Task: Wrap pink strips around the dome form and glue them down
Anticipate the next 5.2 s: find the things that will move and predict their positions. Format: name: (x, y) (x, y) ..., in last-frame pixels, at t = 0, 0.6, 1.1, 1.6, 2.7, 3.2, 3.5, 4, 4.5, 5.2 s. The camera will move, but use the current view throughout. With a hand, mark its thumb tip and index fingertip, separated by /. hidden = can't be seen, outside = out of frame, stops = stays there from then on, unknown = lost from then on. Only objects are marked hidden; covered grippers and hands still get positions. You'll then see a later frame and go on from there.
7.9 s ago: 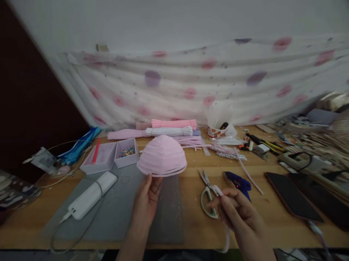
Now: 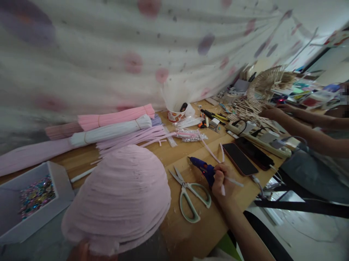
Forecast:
pink dome form: hidden (130, 189) (132, 195) (131, 194) (129, 196) (130, 193) (128, 194) (128, 193) (128, 193) (122, 193)
pink pipe cleaner strip: (222, 161) (206, 148) (188, 198) (185, 199) (187, 202) (192, 203) (192, 201) (193, 199) (203, 192) (194, 162)
blue hot glue gun: (206, 170) (241, 189) outside outside outside outside outside outside outside (199, 151)
right hand: (216, 169)/(212, 170) (220, 181)/(217, 183) (207, 245)/(197, 212) (198, 254)/(195, 213) outside/(194, 253) outside/(208, 256) outside/(210, 252) outside/(208, 254) (196, 250)/(205, 241) (190, 146)/(194, 152)

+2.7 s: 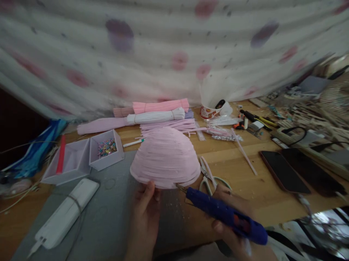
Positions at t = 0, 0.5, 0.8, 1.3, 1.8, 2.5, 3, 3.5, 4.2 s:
pink dome form: (165, 159) (165, 159) (164, 158) (163, 158) (163, 159) (156, 162) (155, 162) (159, 159) (159, 158)
pink pipe cleaner strip: (210, 178) (216, 178) (215, 176) (216, 176) (227, 176) (222, 158) (237, 196) (264, 217) (212, 185)
blue hot glue gun: (226, 214) (234, 210) (236, 206) (237, 208) (238, 212) (230, 143) (223, 149) (222, 153) (222, 153)
left hand: (154, 179)/(152, 180) (150, 180)/(146, 179) (148, 179)/(145, 179) (147, 179)/(144, 177) (145, 179)/(143, 179) (132, 182)/(131, 178) (130, 181)/(130, 175) (142, 180)/(139, 182) (143, 180)/(140, 177)
right hand: (210, 224)/(209, 218) (217, 222)/(222, 223) (219, 215)/(225, 221) (218, 220)/(223, 221) (212, 213)/(221, 214) (220, 142)/(223, 149) (217, 152)/(222, 155) (268, 218)/(258, 209) (212, 184)/(209, 186)

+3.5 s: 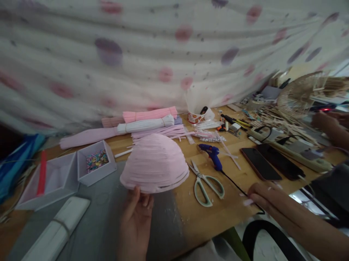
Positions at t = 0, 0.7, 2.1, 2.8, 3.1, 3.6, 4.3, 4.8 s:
pink pipe cleaner strip: (249, 202) (204, 181) (193, 163) (196, 185) (196, 186) (197, 183) (198, 178) (203, 154)
right hand: (251, 202)/(244, 197) (204, 180)/(202, 182) (182, 185)/(180, 188) (184, 185)/(187, 185) (183, 183)/(186, 184) (180, 181)/(186, 176) (181, 181)/(188, 184) (180, 179)/(186, 182)

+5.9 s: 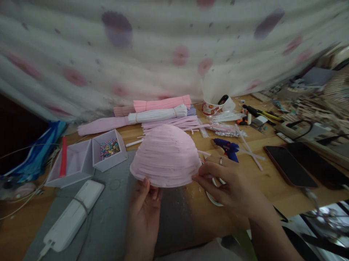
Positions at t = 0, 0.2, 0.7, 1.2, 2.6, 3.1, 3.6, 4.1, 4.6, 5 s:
pink pipe cleaner strip: (212, 173) (212, 171) (210, 169) (212, 169) (223, 177) (225, 177) (227, 178) stops
left hand: (151, 178)/(147, 178) (151, 177)/(147, 175) (149, 176)/(148, 179) (151, 175)/(147, 175) (155, 176)/(150, 171) (159, 178)/(154, 175) (160, 178)/(154, 176) (156, 177)/(151, 174) stops
right hand: (195, 175)/(201, 181) (195, 174)/(199, 178) (191, 174)/(199, 176) (192, 174)/(199, 175) (191, 180)/(186, 186) unknown

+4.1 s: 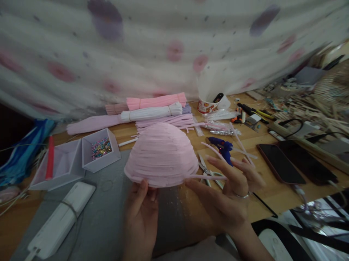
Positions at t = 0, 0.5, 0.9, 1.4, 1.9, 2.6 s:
pink dome form: (161, 156) (161, 155) (161, 155) (157, 156) (157, 156) (152, 157)
pink pipe cleaner strip: (224, 178) (223, 178) (222, 178) (221, 185) (214, 185) (218, 190)
left hand: (148, 179)/(143, 175) (149, 179)/(143, 174) (147, 179)/(143, 174) (136, 179)/(133, 180) (135, 179)/(131, 182) (126, 180)/(122, 185)
right hand: (194, 179)/(188, 184) (196, 179)/(187, 182) (194, 180)/(186, 182) (210, 175)/(210, 179) (211, 181)/(206, 186) (212, 177)/(216, 185)

